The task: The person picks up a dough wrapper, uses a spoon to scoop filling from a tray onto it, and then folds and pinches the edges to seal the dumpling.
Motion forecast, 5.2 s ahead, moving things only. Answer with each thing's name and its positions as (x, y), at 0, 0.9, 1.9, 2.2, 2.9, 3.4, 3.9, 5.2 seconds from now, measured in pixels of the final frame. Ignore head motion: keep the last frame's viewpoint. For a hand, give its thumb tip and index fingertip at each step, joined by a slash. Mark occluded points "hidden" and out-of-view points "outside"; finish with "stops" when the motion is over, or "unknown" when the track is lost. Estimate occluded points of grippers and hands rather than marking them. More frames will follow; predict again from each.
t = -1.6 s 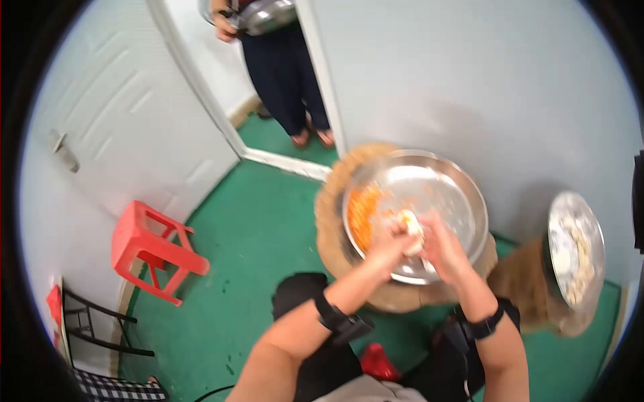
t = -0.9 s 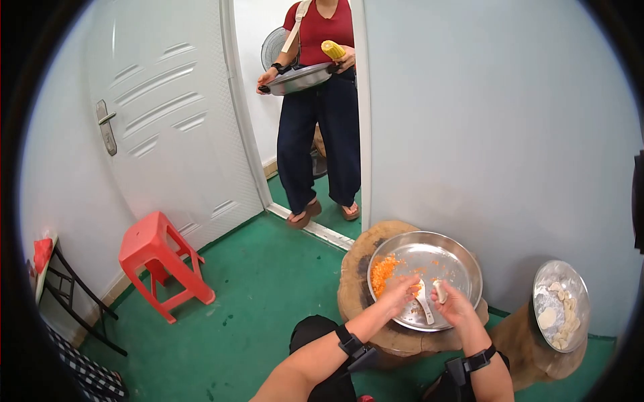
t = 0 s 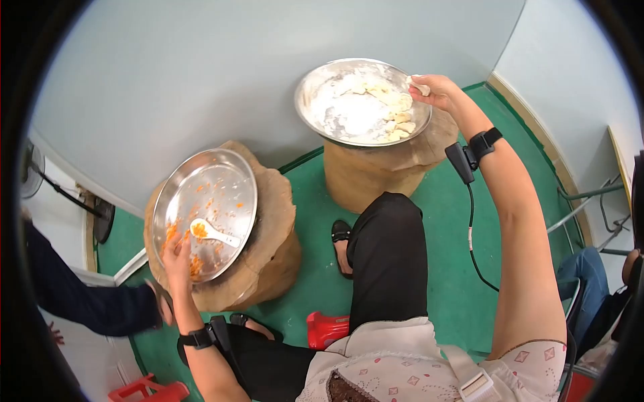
folded dumpling: (419, 86) (383, 103) hidden hidden hidden hidden hidden hidden
left hand: (186, 242)/(179, 235) (185, 254)/(183, 244) (178, 256)/(174, 249) (168, 275)/(162, 269) (165, 267)/(155, 261) (165, 265)/(154, 258) (145, 273)/(139, 268) (169, 268)/(161, 257)
right hand: (413, 77)/(413, 79) (379, 101)/(382, 97) (256, 172)/(255, 164) (224, 240)/(226, 228) (209, 216)/(211, 208) (221, 207)/(224, 201) (208, 225)/(215, 213) (356, 123)/(360, 114)

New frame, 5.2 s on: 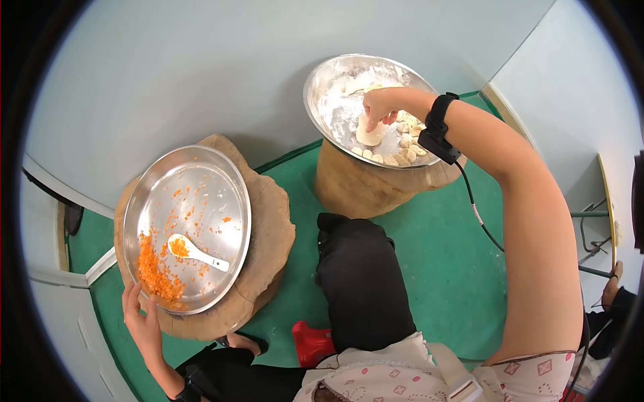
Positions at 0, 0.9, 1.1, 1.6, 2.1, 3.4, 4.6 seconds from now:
round dough wrapper: (370, 131) (378, 92) (339, 88) (180, 266) (165, 267) (168, 275) (131, 289)
white soup spoon: (194, 252) (194, 252) (194, 252) (194, 252) (194, 252) (194, 252) (159, 285)
left hand: (149, 300)/(137, 285) (149, 292)/(140, 277) (155, 286)/(148, 271) (165, 268)/(172, 259) (153, 268)/(161, 264) (153, 273)/(162, 263) (121, 293)/(123, 280)
right hand: (369, 131)/(374, 120) (377, 89)/(378, 82) (338, 83)/(336, 74) (171, 273)/(166, 254) (151, 254)/(159, 251) (176, 263)/(182, 253) (155, 291)/(158, 284)

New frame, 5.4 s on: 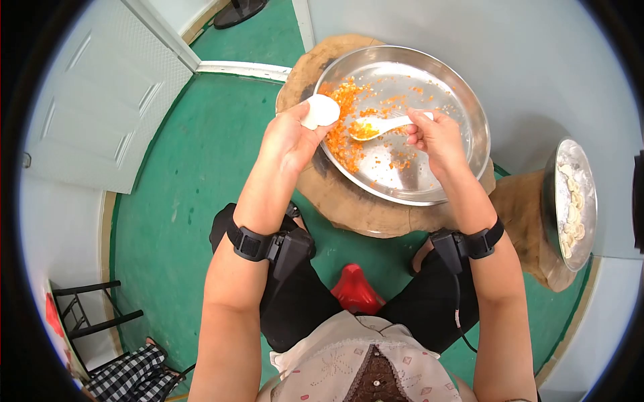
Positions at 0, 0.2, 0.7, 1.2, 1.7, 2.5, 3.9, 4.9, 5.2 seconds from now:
round dough wrapper: (321, 112) (344, 123) (370, 131) (367, 130) (370, 131) stops
white soup spoon: (384, 125) (403, 113) (408, 124) (398, 131) (406, 127) (403, 132) (404, 126) stops
left hand: (307, 102)/(318, 99) (329, 112)/(339, 109) (358, 120)/(367, 114) (355, 117)/(363, 109) (360, 120)/(364, 111) (371, 123)/(369, 110) (374, 122)/(373, 110) (369, 125)/(370, 111) (367, 122)/(372, 110)
right hand: (410, 111)/(408, 117) (437, 103)/(434, 111) (426, 128)/(426, 124) (409, 153)/(413, 143) (424, 139)/(427, 131) (415, 147)/(420, 138) (419, 141)/(423, 132) (425, 139)/(429, 130) (425, 137)/(429, 129)

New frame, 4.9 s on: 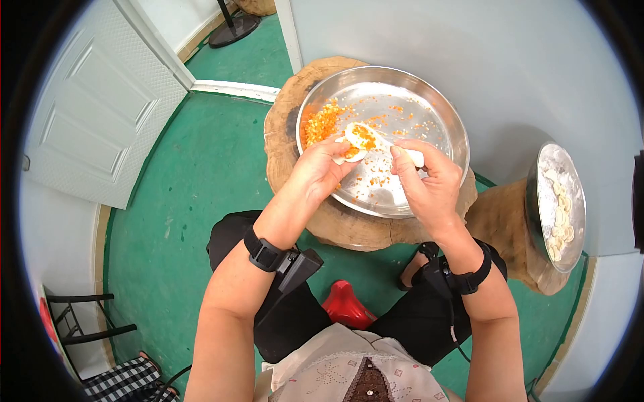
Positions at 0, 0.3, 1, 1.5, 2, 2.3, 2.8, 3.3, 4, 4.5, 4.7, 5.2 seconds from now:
round dough wrapper: (351, 152) (352, 152) (353, 152) (347, 148) (331, 146) (343, 166) (368, 183) (366, 187) (372, 204) (369, 207) (368, 208) (365, 203)
white soup spoon: (381, 144) (381, 144) (387, 136) (397, 134) (387, 163) (381, 159) stops
left hand: (347, 143)/(349, 130) (346, 141)/(351, 130) (347, 140)/(349, 131) (342, 141)/(349, 133) (322, 135)/(333, 130) (330, 155)/(344, 151) (360, 168)/(374, 164) (359, 171)/(376, 170) (370, 185)/(385, 192) (371, 182)/(383, 190) (369, 187)/(381, 191) (363, 180)/(377, 182)
right hand: (396, 154)/(399, 146) (396, 152)/(399, 145) (403, 148)/(405, 140) (422, 129)/(421, 132) (402, 189)/(409, 179) (392, 186)/(398, 179) (386, 197)/(395, 186) (383, 202)/(387, 191) (396, 213)/(395, 205) (391, 216)/(392, 212) (390, 216)/(392, 211) (382, 217)/(386, 211)

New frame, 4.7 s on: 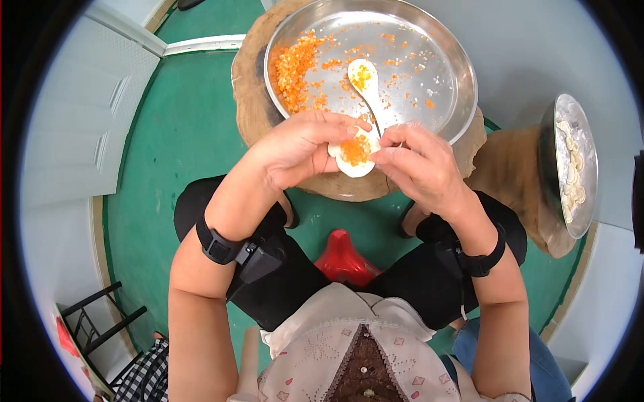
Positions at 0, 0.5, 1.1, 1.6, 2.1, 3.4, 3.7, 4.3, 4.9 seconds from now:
round dough wrapper: (355, 152) (351, 146) (350, 150) (351, 150) (352, 145) (356, 128) (360, 121) (362, 123) (368, 123)
left hand: (354, 125)/(372, 129) (346, 117)/(365, 119) (358, 124)/(376, 125) (360, 120)/(380, 123) (352, 114)/(377, 122) (347, 104)/(371, 113) (345, 105)/(374, 107) (357, 119)/(376, 111) (355, 117)/(376, 115)
right hand: (384, 161)/(386, 155) (373, 162)/(378, 155) (367, 158)/(373, 152) (365, 150)/(372, 143) (367, 145)/(374, 138) (378, 128)/(382, 126) (379, 124)/(382, 119) (378, 124)/(382, 115) (376, 131)/(377, 112)

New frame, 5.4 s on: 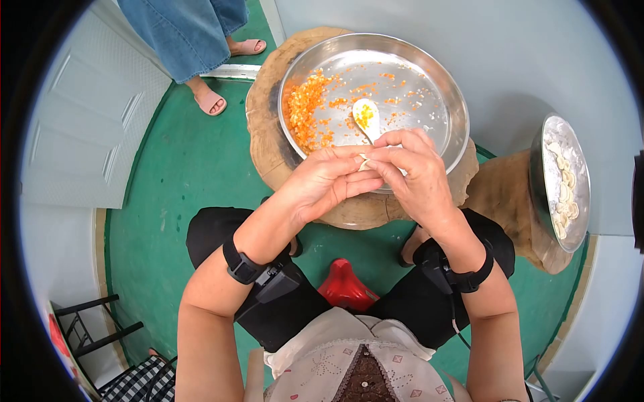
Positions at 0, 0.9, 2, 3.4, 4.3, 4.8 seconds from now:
round dough wrapper: (365, 162) (366, 159) (366, 157) (365, 166) (361, 170) (382, 139)
left hand: (363, 155)/(381, 154) (359, 155)/(378, 150) (351, 142)/(371, 143) (358, 146)/(377, 147) (356, 143)/(378, 149) (340, 128)/(331, 133)
right hand: (381, 162)/(377, 155) (373, 162)/(370, 150) (382, 165)/(380, 142) (379, 171)/(379, 160) (373, 171)/(372, 161) (391, 132)/(390, 133)

